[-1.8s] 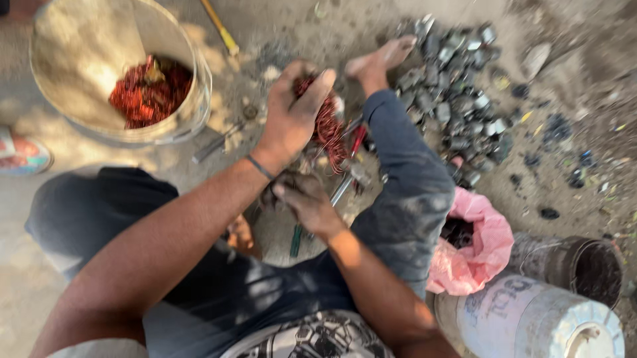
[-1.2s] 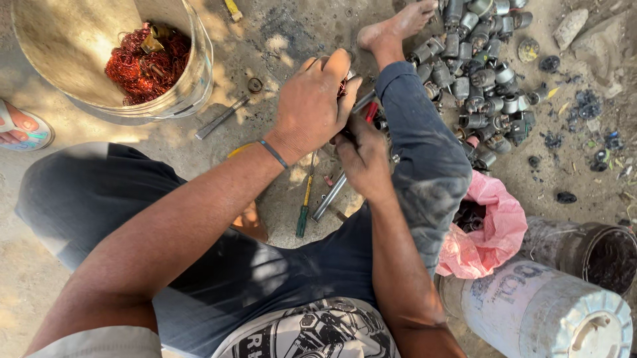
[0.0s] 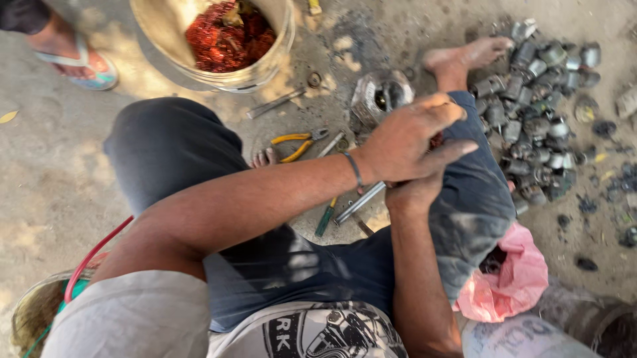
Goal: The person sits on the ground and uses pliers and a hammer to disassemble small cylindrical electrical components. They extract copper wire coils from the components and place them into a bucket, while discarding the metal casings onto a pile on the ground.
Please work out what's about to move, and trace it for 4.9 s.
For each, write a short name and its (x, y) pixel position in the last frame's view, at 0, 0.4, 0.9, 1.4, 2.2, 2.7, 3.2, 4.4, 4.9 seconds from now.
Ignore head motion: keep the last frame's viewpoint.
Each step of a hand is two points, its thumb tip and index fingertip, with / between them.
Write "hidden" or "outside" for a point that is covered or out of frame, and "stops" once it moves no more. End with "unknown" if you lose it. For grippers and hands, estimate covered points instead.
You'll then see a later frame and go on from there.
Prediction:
bundle of copper wire: (436, 141) (395, 155) (391, 149) (404, 151) (394, 147) (391, 148) hidden (390, 163) (405, 141)
left hand: (468, 149)/(454, 119) (450, 100)/(423, 116) (408, 94)/(422, 100) (414, 108)/(414, 133) (417, 110)/(408, 139) (418, 112)/(410, 139) (417, 160)/(441, 128) (413, 128)/(408, 93) (408, 105)/(405, 100)
right hand: (450, 147)/(422, 121) (432, 153)/(407, 129) (382, 168)/(425, 117) (413, 142)/(412, 131) (437, 143)/(420, 130) (445, 139)/(402, 118) (418, 149)/(399, 130) (415, 143)/(389, 151) (438, 160)/(424, 125)

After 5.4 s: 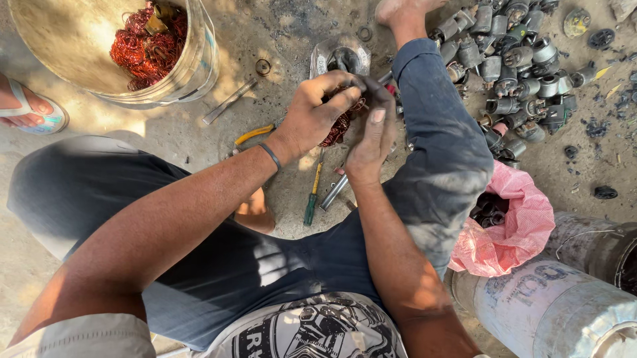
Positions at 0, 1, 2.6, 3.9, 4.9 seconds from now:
white plastic bucket: (114, 50) (114, 50) (141, 47) (165, 36) (165, 36)
small dark round metal cap: hidden hidden (349, 113) (441, 93) (411, 88)
left hand: (358, 98)/(361, 91) (355, 93)/(357, 120) (230, 87)/(213, 52) (265, 99)/(264, 94) (323, 137)/(331, 120)
right hand: (386, 109)/(371, 83) (335, 136)/(337, 108) (364, 85)/(350, 93) (454, 70)/(444, 79) (402, 81)/(401, 92)

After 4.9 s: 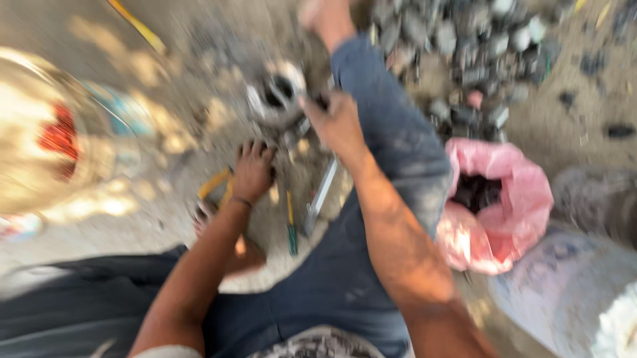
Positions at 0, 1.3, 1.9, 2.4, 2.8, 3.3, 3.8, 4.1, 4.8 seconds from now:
small dark round metal cap: (320, 102) (299, 115) (298, 119) (299, 121) (317, 107) (339, 103) (340, 108) (332, 117) (324, 113)
left hand: (274, 168)/(276, 149) (278, 37)/(277, 34) (284, 55)/(284, 45) (292, 55)/(281, 46) (278, 44)/(271, 39) (255, 140)/(236, 143) (277, 123)/(277, 118) (277, 126)/(274, 125) (279, 121)/(281, 118)
right hand: (303, 101)/(313, 108) (285, 117)/(288, 113) (285, 116)/(289, 119) (286, 117)/(289, 120) (302, 104)/(302, 109) (326, 98)/(324, 104) (322, 98)/(329, 115) (316, 112)/(318, 123) (310, 109)/(310, 115)

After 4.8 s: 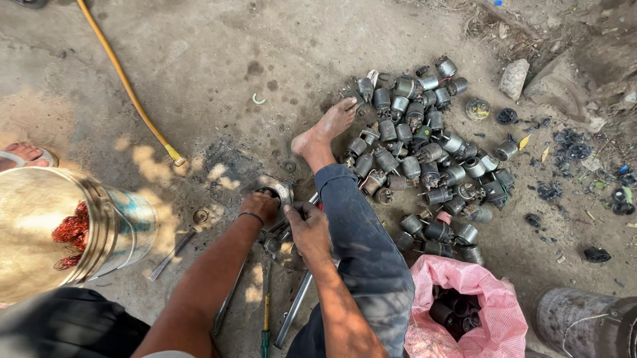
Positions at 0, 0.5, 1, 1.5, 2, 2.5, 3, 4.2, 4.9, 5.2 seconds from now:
dark cylindrical metal casing: hidden hidden hidden hidden hidden hidden hidden (278, 186) (310, 169) (475, 255)
left hand: (270, 212)/(273, 209) (270, 215)/(269, 215) (267, 211)/(264, 212) (272, 212)/(267, 214) (272, 212)/(268, 213) (273, 213)/(269, 214) (275, 207)/(273, 205) (277, 201)/(288, 197) (324, 175)/(321, 172) (473, 282)/(478, 248)

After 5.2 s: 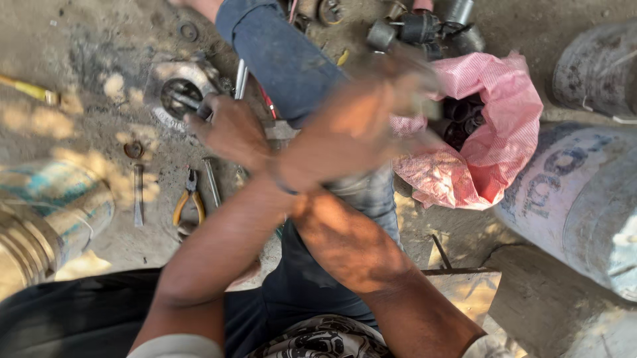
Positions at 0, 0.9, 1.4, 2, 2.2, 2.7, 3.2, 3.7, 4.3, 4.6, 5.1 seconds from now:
silver solenoid with two bolts: hidden hidden hidden hidden hidden hidden (296, 63) (296, 63) (296, 63) (302, 22) (282, 184)
small dark round metal cap: (204, 110) (209, 91) (214, 91) (213, 108) (216, 107) (242, 86) (319, 88) (330, 86) stops
small steel-handled hammer: (241, 82) (241, 82) (241, 82) (241, 82) (248, 114) (255, 121) hidden hidden hidden hidden (264, 137)
left hand: (428, 131)/(424, 84) (189, 111)/(168, 131) (187, 124)/(154, 134) (263, 179)/(258, 171) (253, 162)/(251, 151) (263, 179)/(264, 157) (279, 191)/(277, 171) (278, 184)/(278, 170) (293, 182)/(294, 175) (254, 138)/(255, 134) (165, 157)/(146, 146)
right hand: (191, 117)/(208, 117) (185, 92)/(198, 100) (190, 98)/(203, 107) (188, 90)/(200, 104) (185, 85)/(196, 96) (214, 59)/(221, 62) (308, 100)/(310, 97) (291, 81)/(284, 67) (342, 47)/(355, 46) (312, 25)/(334, 22) (329, 72)/(349, 22)

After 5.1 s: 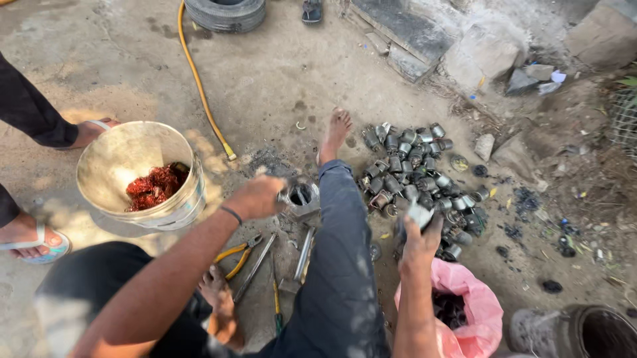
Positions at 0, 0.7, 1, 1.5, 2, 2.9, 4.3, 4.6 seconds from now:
yellow-handled pliers: (239, 255) (239, 255) (239, 255) (239, 255) (213, 137) (288, 197) (186, 196) (186, 196)
silver solenoid with two bolts: (418, 216) (227, 183) (152, 130) (112, 91) (139, 99) (181, 111) (146, 105) (148, 111)
left hand: (287, 207)/(278, 197) (273, 177)/(274, 165) (182, 109)/(197, 114) (128, 68)/(156, 77) outside (193, 87)/(206, 89) (154, 82)/(205, 90) (166, 90)/(222, 100)
right hand: (405, 218)/(421, 207) (270, 206)/(289, 175) (277, 251)/(286, 240) (248, 254)/(256, 240) (220, 153)/(235, 156) (289, 208)/(287, 198) (211, 238)/(180, 214) (212, 239)/(191, 237)

